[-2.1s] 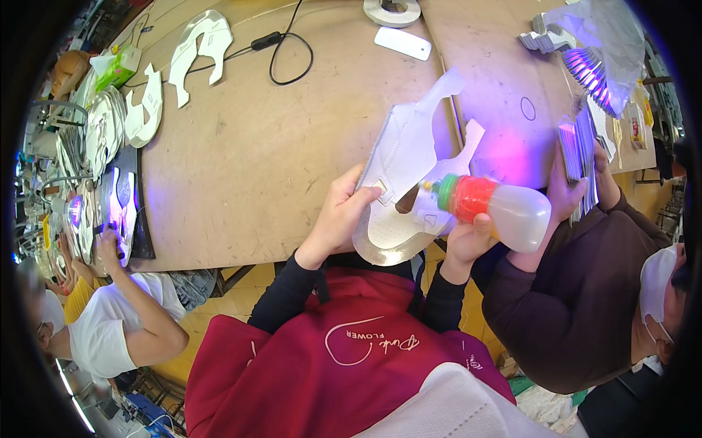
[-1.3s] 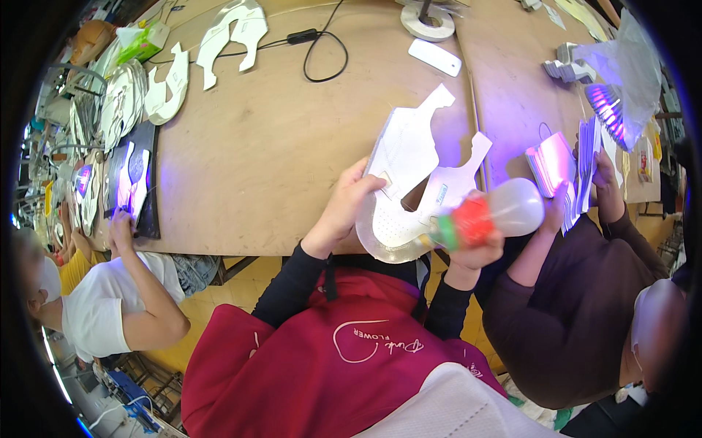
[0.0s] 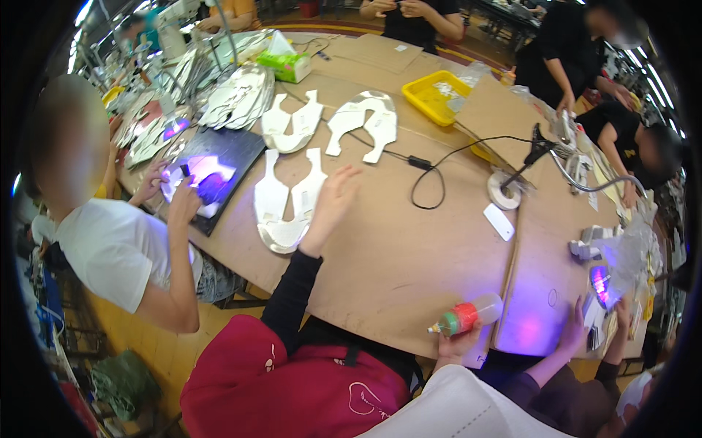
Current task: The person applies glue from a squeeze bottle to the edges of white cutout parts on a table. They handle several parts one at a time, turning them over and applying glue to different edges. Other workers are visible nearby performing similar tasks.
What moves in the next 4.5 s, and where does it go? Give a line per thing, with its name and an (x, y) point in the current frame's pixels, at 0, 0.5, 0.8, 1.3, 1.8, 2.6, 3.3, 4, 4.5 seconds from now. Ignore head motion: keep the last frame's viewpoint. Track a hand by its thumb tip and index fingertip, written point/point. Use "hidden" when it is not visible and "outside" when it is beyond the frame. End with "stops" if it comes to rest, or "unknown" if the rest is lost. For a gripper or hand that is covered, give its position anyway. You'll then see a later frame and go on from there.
glue squeeze bottle with red band and green cap: (469, 315) (459, 310) (458, 313) (468, 356) (461, 356) (456, 367) (460, 353) (513, 387) (509, 375)
white U-shaped shoe upper with silver toe: (363, 120) (368, 117) (433, 139) (423, 269) (419, 264) (453, 270) (443, 234) (485, 287) (482, 309)
left hand: (351, 186)/(348, 172) (370, 139)/(369, 131) (394, 86)/(403, 82) (389, 172)/(395, 173) (424, 314)/(444, 286) (420, 295)/(418, 250) (406, 228)/(411, 227) (459, 312)/(467, 288) (460, 318)/(467, 296)
right hand: (483, 321)/(467, 305) (473, 313)/(455, 300) (471, 319)/(452, 304) (480, 357)/(451, 336) (477, 362)/(449, 341) (475, 367)/(450, 345) (435, 367)/(451, 341) (493, 402)/(532, 367) (503, 387)/(517, 359)

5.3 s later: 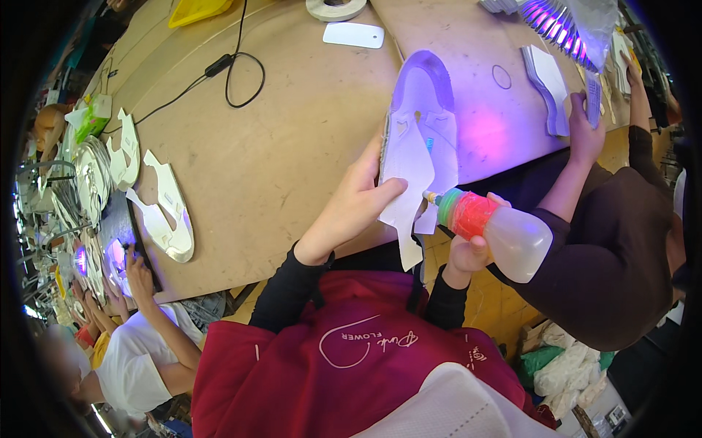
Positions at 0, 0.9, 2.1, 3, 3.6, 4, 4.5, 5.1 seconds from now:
glue squeeze bottle with red band and green cap: (491, 226) (494, 217) (498, 213) (492, 211) (494, 211) (504, 206) (496, 204) (481, 212)
white U-shaped shoe upper with silver toe: (418, 148) (413, 154) (416, 165) (418, 170) (416, 185) (409, 184) (404, 180) (401, 176)
left hand: (405, 182)/(400, 129) (396, 190)/(388, 132) (394, 203)/(392, 139) (393, 212)/(395, 150) (389, 222)/(403, 163) (383, 215)/(398, 169) (374, 204)/(390, 160) (370, 198)/(383, 155)
right hand: (476, 240)/(501, 198) (484, 229)/(507, 192) (478, 224)/(515, 186) (465, 222)/(504, 181) (464, 225)/(505, 177) (484, 217)/(521, 176) (479, 212)/(515, 174) (460, 226)/(500, 180)

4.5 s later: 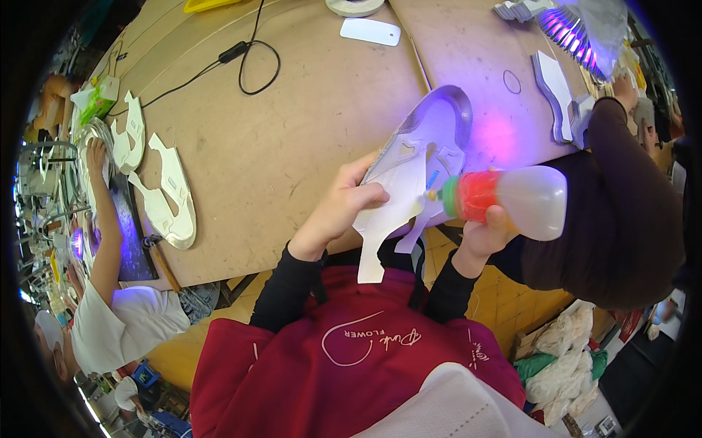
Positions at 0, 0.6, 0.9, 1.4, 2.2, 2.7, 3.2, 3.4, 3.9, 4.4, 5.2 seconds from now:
glue squeeze bottle with red band and green cap: (502, 200) (488, 208) (487, 210) (508, 223) (501, 212) (505, 205) (503, 203) (508, 199) (510, 202) (538, 206) (521, 223)
white U-shaped shoe upper with silver toe: (415, 173) (411, 169) (411, 168) (407, 167) (416, 184) (416, 185) (411, 189) (411, 191) (403, 181) (291, 124) (334, 158)
left hand: (384, 195)/(401, 154) (381, 189)/(394, 149) (380, 188)/(392, 148) (376, 188)/(389, 149) (388, 207)/(404, 158) (383, 211)/(401, 166) (379, 213)/(401, 178) (378, 216)/(401, 182) (364, 203)/(384, 170) (307, 172)/(311, 145) (299, 202)/(282, 166)
right hand: (487, 207)/(521, 173) (468, 219)/(506, 178) (467, 221)/(505, 178) (480, 237)/(518, 196) (467, 228)/(508, 175) (479, 218)/(516, 172) (480, 218)/(522, 173) (484, 208)/(528, 173) (484, 208)/(521, 171) (553, 229)/(541, 184) (533, 246)/(526, 197)

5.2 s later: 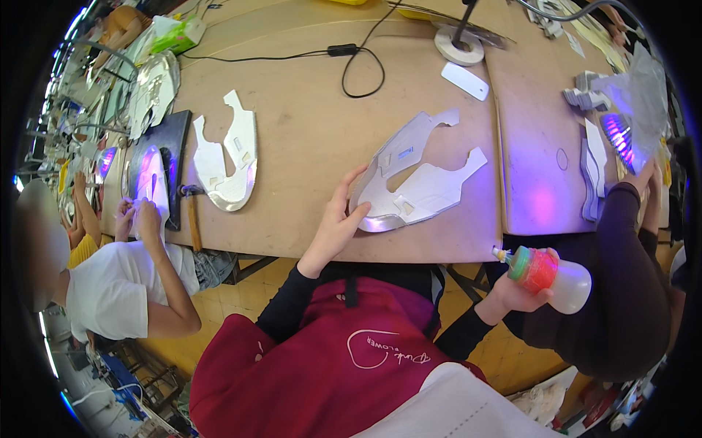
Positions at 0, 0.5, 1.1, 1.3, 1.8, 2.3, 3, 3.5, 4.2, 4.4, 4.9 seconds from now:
glue squeeze bottle with red band and green cap: (546, 275) (557, 297) (523, 231) (521, 232) (521, 231) (522, 235) (523, 235) (526, 241) (548, 249) (550, 259) (558, 295)
white U-shaped shoe upper with silver toe: (415, 178) (469, 149) (473, 167) (473, 168) (475, 170) (474, 172) (473, 179) (472, 180) (458, 192) (443, 207) (471, 159)
left hand: (371, 206)/(363, 169) (437, 176)/(435, 136) (450, 212)/(445, 157) (449, 214)/(446, 157) (449, 223)/(446, 162) (448, 225)/(446, 167) (446, 236)/(447, 176) (443, 238)/(445, 181) (428, 222)/(430, 196) (402, 197)/(416, 208) (435, 160)/(447, 159)
right hand: (553, 294)/(553, 256) (553, 337)/(571, 265) (512, 236)/(540, 213) (511, 236)/(538, 213) (508, 237)/(536, 211) (510, 241)/(538, 216) (504, 240)/(536, 210) (508, 249)/(537, 213) (551, 263)/(557, 226) (556, 277)/(553, 237) (560, 326)/(566, 275)

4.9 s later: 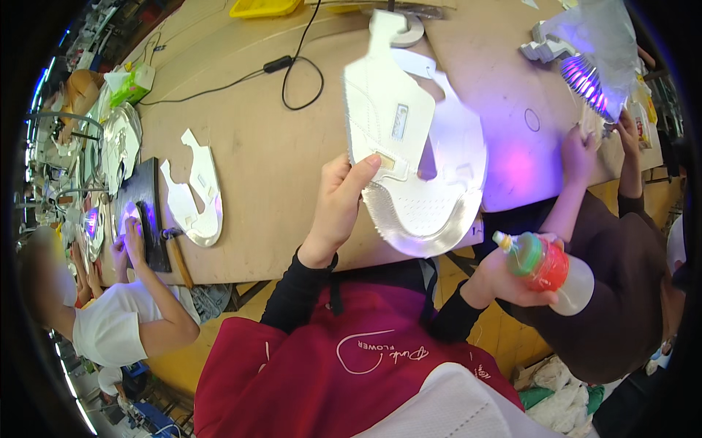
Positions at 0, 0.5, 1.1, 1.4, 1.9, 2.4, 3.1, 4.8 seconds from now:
glue squeeze bottle with red band and green cap: (550, 270) (515, 234) (485, 217) (487, 218) (480, 213) (485, 219) (484, 221) (498, 211)
white U-shaped shoe upper with silver toe: (415, 148) (422, 159) (414, 166) (415, 169) (415, 167) (416, 171) (420, 179) (424, 198)
left hand: (373, 159)/(390, 154) (413, 191)/(417, 181) (402, 197)/(403, 179) (406, 202)/(405, 182) (406, 206)/(408, 186) (404, 213)/(407, 192) (408, 219)/(411, 197) (396, 234)/(408, 210)
right hand: (556, 306)/(557, 246) (513, 251)/(524, 210) (467, 220)/(495, 196) (471, 222)/(493, 196) (452, 217)/(479, 188) (458, 228)/(490, 193) (446, 230)/(482, 193) (473, 217)/(503, 184)

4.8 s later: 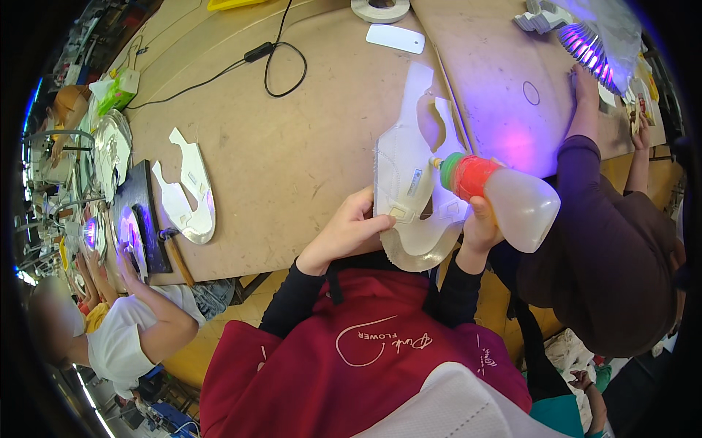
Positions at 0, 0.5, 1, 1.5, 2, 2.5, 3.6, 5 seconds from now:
glue squeeze bottle with red band and green cap: (499, 193) (502, 192) (495, 193) (494, 199) (525, 207) (483, 198) (482, 176) (423, 116)
white U-shaped shoe upper with silver toe: (419, 181) (421, 182) (416, 181) (410, 181) (383, 164) (362, 157) (125, 139) (121, 161)
left hand: (392, 220)/(403, 194) (390, 222)/(401, 200) (386, 217)/(397, 197) (377, 215)/(386, 189) (342, 180)/(346, 149) (312, 180)/(295, 151) (106, 168)/(99, 161) (292, 219)/(350, 188)
right hand: (471, 201)/(504, 163) (472, 198)/(506, 163) (473, 195)/(507, 170) (470, 205)/(504, 172) (552, 222)/(523, 182) (509, 202)/(480, 179) (505, 180)/(471, 160) (439, 131)/(411, 122)

